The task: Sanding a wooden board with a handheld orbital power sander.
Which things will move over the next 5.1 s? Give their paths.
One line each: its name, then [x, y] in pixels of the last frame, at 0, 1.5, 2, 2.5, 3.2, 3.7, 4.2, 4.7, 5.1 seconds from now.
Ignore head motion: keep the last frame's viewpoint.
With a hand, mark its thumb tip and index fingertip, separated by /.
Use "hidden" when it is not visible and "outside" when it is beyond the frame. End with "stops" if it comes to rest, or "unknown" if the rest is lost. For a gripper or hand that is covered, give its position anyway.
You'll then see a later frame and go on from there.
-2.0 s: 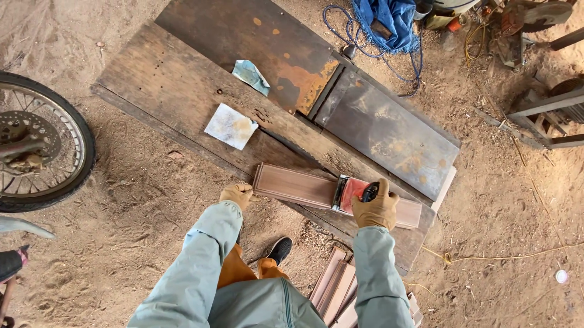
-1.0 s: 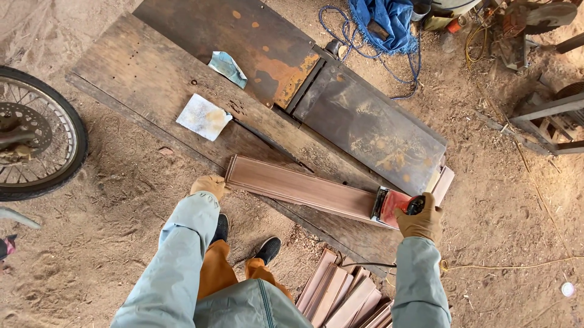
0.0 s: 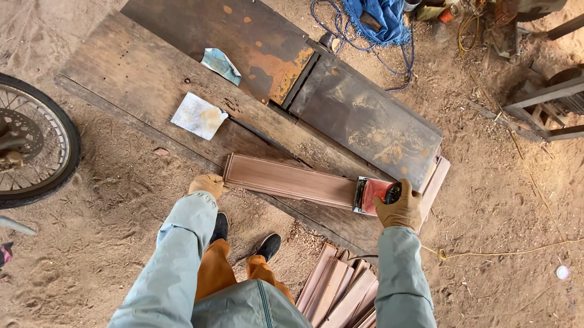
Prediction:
red and black orbital sander: [376, 196] [389, 218] [379, 220] [343, 214] [285, 198] [244, 184] [221, 177] [242, 183] [312, 201]
long reddish wooden board: [318, 189] [318, 204] [316, 207] [310, 208] [316, 209] [312, 205] [314, 203] [300, 199] [300, 199]
left hand: [220, 187]/[223, 187] [331, 228]/[332, 183] [225, 199]/[228, 194] [221, 196]/[225, 194] [229, 194]/[234, 192] [207, 178]/[236, 190] [205, 179]/[235, 191] [212, 187]/[219, 185] [213, 187]/[218, 186]
right hand: [374, 198]/[399, 181] [386, 224]/[409, 208] [375, 224]/[400, 208] [340, 218]/[365, 202] [282, 201]/[304, 182] [243, 188]/[260, 169] [218, 181]/[236, 159] [237, 190]/[258, 167] [309, 204]/[330, 188]

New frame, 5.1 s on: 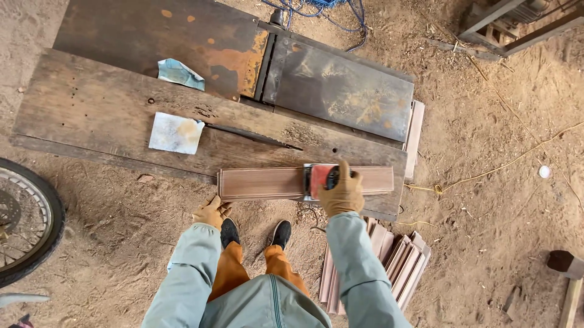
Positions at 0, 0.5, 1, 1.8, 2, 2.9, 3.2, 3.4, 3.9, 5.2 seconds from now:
red and black orbital sander: [323, 180] [394, 179] [411, 176] [380, 179] [361, 178] [383, 173] [390, 169] [384, 168] [345, 161] [313, 153]
long reddish wooden board: [304, 182] [312, 183] [314, 184] [309, 185] [304, 183] [290, 181] [292, 178] [288, 177] [282, 173] hidden
left hand: [217, 196]/[221, 193] [217, 197]/[220, 194] [215, 198]/[216, 195] [216, 200]/[217, 195] [215, 198]/[215, 194] [203, 194]/[207, 192] [204, 189]/[207, 186] [202, 186]/[203, 181] [198, 188]/[203, 183] unknown
right hand: [321, 185]/[336, 163] [393, 183]/[413, 165] [410, 182]/[434, 160] [377, 182]/[395, 163] [360, 181]/[376, 161] [384, 175]/[404, 156] [394, 171]/[413, 153] [387, 171]/[402, 154] [341, 158]/[354, 146] [308, 158]/[318, 144]

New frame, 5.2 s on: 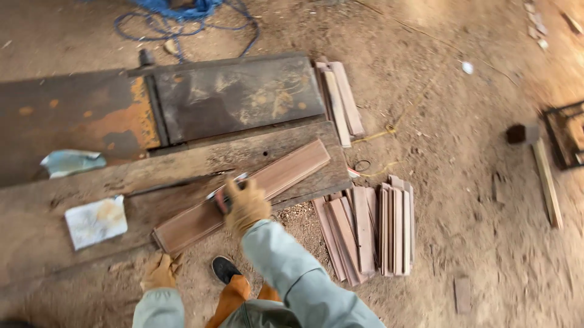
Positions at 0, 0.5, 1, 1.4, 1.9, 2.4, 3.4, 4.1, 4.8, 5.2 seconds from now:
red and black orbital sander: [226, 196] [310, 159] [330, 150] [325, 153] [274, 185] [212, 223] [165, 249] [263, 180] [316, 149] [289, 166]
long reddish wooden board: hidden hidden [263, 196] [267, 192] [275, 191] [278, 193] [268, 194] [266, 193] [261, 188] [258, 192]
right hand: [224, 204]/[228, 185] [316, 159]/[319, 138] [333, 151]/[338, 130] [328, 155]/[333, 130] [275, 187]/[278, 160] [216, 228]/[212, 199] [170, 256]/[164, 223] [265, 184]/[269, 156] [316, 152]/[325, 124] [291, 168]/[295, 142]

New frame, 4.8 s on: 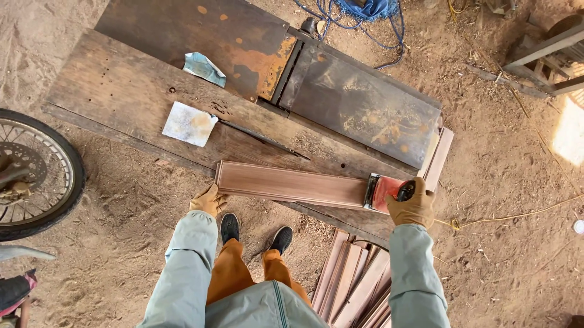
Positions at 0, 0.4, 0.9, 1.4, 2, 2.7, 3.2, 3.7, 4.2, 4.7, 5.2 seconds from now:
red and black orbital sander: [388, 193] [357, 192] [289, 188] [230, 179] [218, 178] [303, 182] [380, 191] [399, 196] [372, 195] [310, 185] [251, 181]
long reddish wooden board: [314, 188] [308, 190] [308, 194] [312, 194] [318, 193] [311, 190] [317, 192] [319, 192] [317, 192] [302, 191] [311, 194]
left hand: [233, 190]/[236, 188] [229, 189]/[232, 185] [221, 190]/[224, 187] [215, 184]/[230, 187] [217, 184]/[240, 190] [225, 187]/[231, 189] [222, 189]/[227, 190] [221, 189]/[225, 190] [223, 188]/[228, 189] [219, 187]/[226, 191] [224, 187]/[233, 192]
right hand: [386, 196]/[413, 180] [356, 194]/[377, 176] [288, 192]/[302, 168] [227, 184]/[241, 158] [216, 183]/[229, 157] [304, 184]/[325, 163] [380, 194]/[406, 177] [399, 200]/[423, 184] [371, 197]/[398, 178] [310, 187]/[331, 167] [252, 184]/[266, 159]

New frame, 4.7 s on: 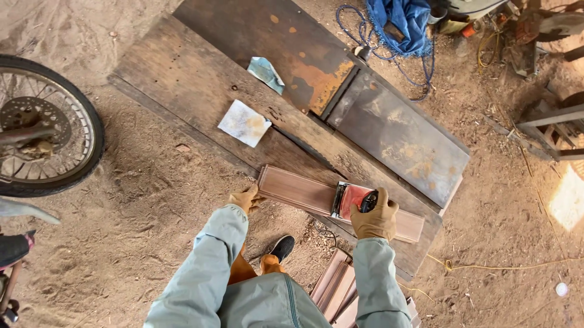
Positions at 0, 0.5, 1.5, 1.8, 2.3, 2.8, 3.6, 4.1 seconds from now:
red and black orbital sander: [354, 201] [303, 187] [302, 181] [341, 193] [406, 220] [433, 233] [541, 293] outside
long reddish wooden board: [339, 204] [346, 209] [339, 200] [338, 200] [349, 207] [357, 211] [349, 205] [349, 205]
left hand: [256, 186]/[260, 190] [260, 187]/[265, 193] [247, 177]/[262, 185] [252, 180]/[259, 184] [255, 188]/[256, 188] [252, 189]/[254, 191] [251, 184]/[254, 188] [207, 144]/[207, 144]
right hand: [353, 202]/[378, 188] [303, 190]/[323, 170] [300, 187]/[323, 166] [340, 196]/[362, 180] [405, 223]/[432, 210] [435, 236]/[458, 227] [517, 275]/[567, 277] [557, 167]/[575, 146]

